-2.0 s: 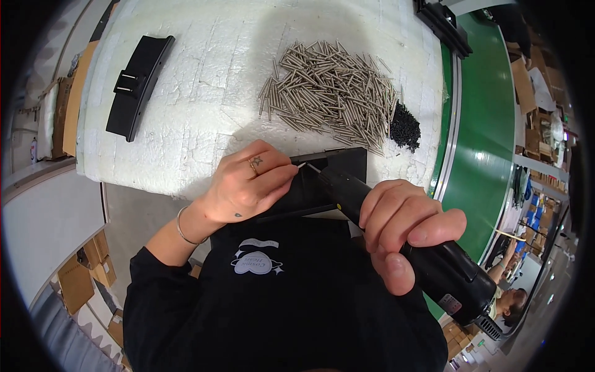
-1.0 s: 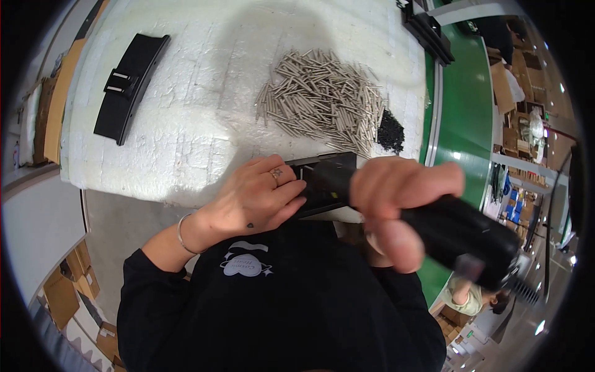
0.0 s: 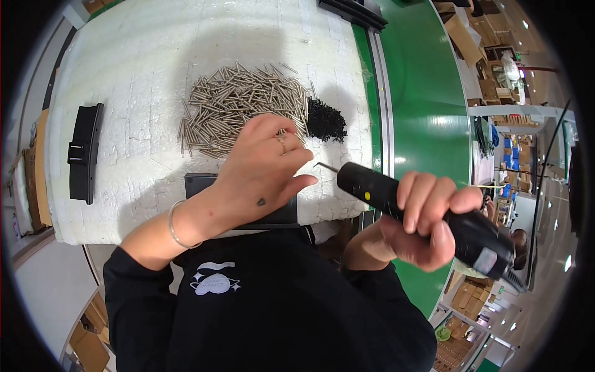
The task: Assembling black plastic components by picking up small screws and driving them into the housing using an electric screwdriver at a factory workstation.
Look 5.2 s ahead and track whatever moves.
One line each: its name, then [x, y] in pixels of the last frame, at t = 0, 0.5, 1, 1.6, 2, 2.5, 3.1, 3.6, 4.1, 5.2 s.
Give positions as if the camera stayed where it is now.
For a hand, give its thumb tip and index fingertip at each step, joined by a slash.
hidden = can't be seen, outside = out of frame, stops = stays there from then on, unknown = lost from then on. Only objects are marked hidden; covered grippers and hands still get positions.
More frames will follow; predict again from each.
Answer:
black electric screwdriver: [426, 214] [417, 240] [413, 217] [417, 217] [397, 234] [354, 235] [328, 233] [291, 246] [298, 237] [421, 188]
black plastic housing: [242, 200] [242, 200] [242, 200] [242, 200] [242, 200] [242, 200] [239, 206] [240, 205] [244, 208] [80, 145]
left hand: [303, 180]/[306, 162] [298, 186]/[305, 178] [268, 163]/[269, 153] [251, 166]/[247, 162] [238, 191]/[236, 186] [234, 192]/[234, 186] [237, 192]/[235, 186] [240, 192]/[237, 189] [247, 202]/[242, 195] [105, 155]/[72, 129]
right hand: [441, 231]/[459, 202] [431, 277]/[460, 251] [439, 247]/[462, 217] [437, 243]/[460, 211] [398, 260]/[435, 226] [327, 255]/[359, 227] [302, 254]/[331, 232] [256, 263]/[271, 248] [260, 244]/[277, 212] [429, 186]/[437, 165]

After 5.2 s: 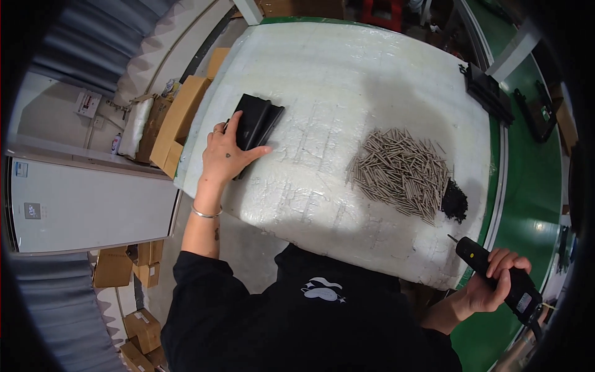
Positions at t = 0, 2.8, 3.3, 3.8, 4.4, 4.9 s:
black electric screwdriver: [500, 276] [509, 264] [517, 273] [519, 275] [512, 288] [509, 288]
right hand: [506, 275]/[517, 260] [501, 241]/[515, 237] [521, 268]/[532, 256] [521, 277]/[534, 267] [516, 297]/[531, 284] [517, 308]/[533, 293]

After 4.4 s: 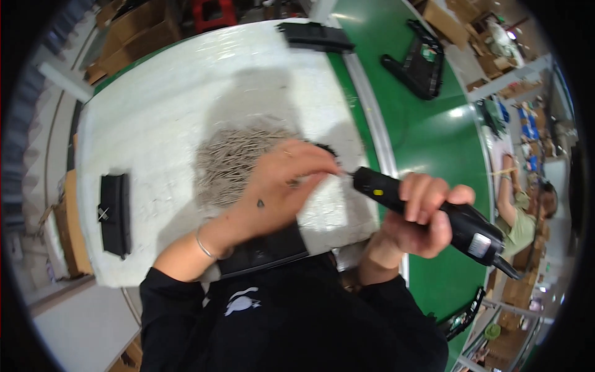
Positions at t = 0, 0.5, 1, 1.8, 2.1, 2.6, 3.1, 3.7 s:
black electric screwdriver: [430, 214] [426, 214] [427, 236] [369, 262] [375, 248] [321, 276] [297, 274] [275, 268]
left hand: [323, 177]/[337, 170] [374, 334]/[368, 335] [313, 192]/[318, 173] [277, 206]/[283, 196] [193, 177]/[197, 168] [221, 227]/[217, 219] [243, 241]/[239, 238] [246, 245]/[243, 242]
right hand: [442, 221]/[456, 195] [453, 229]/[466, 203] [456, 263]/[478, 231] [378, 292]/[423, 258] [386, 264]/[408, 233] [320, 308]/[355, 280] [286, 294]/[310, 269] [260, 283]/[272, 259]

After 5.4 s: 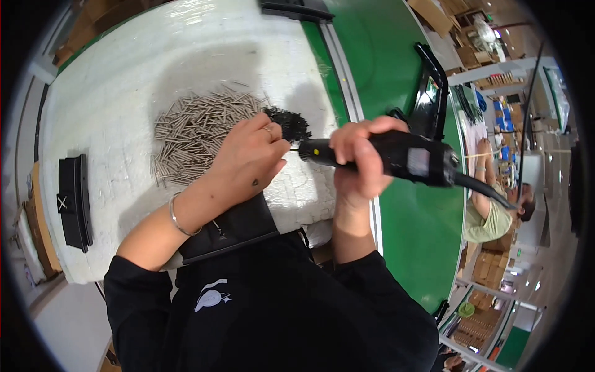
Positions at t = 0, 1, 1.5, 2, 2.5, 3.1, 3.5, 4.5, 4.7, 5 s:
black electric screwdriver: [379, 155] [411, 183] [400, 229] [382, 231] [366, 232] [325, 245] [295, 262] [241, 257] [245, 258] [338, 176]
left hand: [281, 163]/[285, 152] [290, 140]/[292, 134] [275, 150]/[288, 155] [206, 185]/[204, 172] [158, 165]/[153, 161] [165, 177]/[161, 171] [216, 218]/[212, 213] [221, 220]/[216, 217] [222, 221]/[217, 218] [230, 250]/[222, 214]
right hand: [369, 144]/[381, 124] [426, 187]/[443, 159] [431, 267]/[469, 231] [403, 261]/[431, 232] [374, 254]/[405, 223] [327, 278]/[370, 241] [277, 290]/[307, 266] [218, 266]/[217, 244] [214, 265]/[222, 234] [329, 171]/[344, 127]

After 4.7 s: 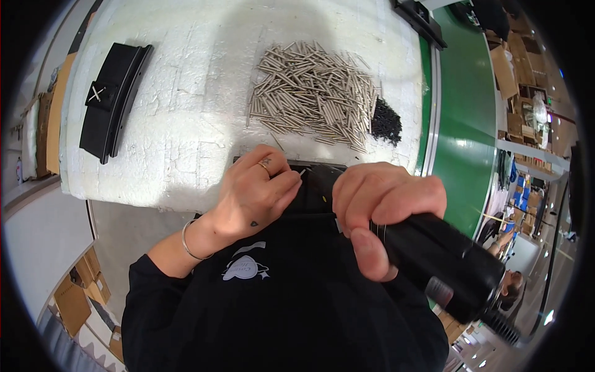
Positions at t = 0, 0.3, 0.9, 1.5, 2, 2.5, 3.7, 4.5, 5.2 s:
black electric screwdriver: [414, 237] [458, 190] [471, 223] [460, 254] [449, 249] [442, 243] [451, 240] [443, 240] [423, 231]
black plastic housing: [293, 188] [296, 190] [307, 190] stops
left hand: [293, 183]/[294, 179] [291, 217]/[307, 178] [305, 184]/[315, 161] [334, 182]/[345, 172] [329, 205]/[338, 190] [264, 146]/[265, 142] [318, 148]/[316, 142] [289, 168]/[295, 160] [290, 182]/[290, 176]
right hand: [351, 237]/[394, 208] [455, 184]/[476, 158] [479, 238]/[495, 216] [458, 291]/[492, 264] [460, 279]/[484, 255] [446, 266]/[476, 239] [453, 257]/[480, 234] [428, 258]/[464, 237] [391, 246]/[435, 218]

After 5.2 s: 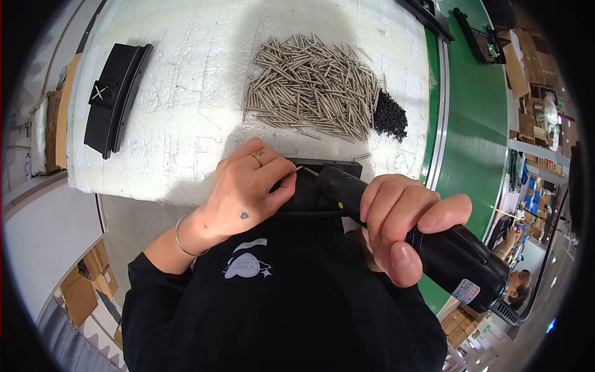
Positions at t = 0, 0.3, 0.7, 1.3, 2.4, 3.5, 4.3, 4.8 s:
black electric screwdriver: [418, 234] [410, 234] [406, 227] [406, 224] [368, 236] [474, 192] [488, 204] [491, 224]
left hand: [288, 177]/[287, 172] [287, 178]/[289, 174] [284, 176]/[289, 172] [286, 178]/[287, 176] [295, 187]/[289, 187] [319, 175]/[321, 171] [389, 144]/[396, 135] [400, 149]/[402, 138]
right hand: [382, 249]/[432, 221] [371, 247]/[416, 225] [379, 245]/[427, 221] [375, 247]/[422, 223] [311, 246]/[364, 226] [476, 173]/[488, 166] [493, 198]/[506, 186] [503, 234]/[519, 220]

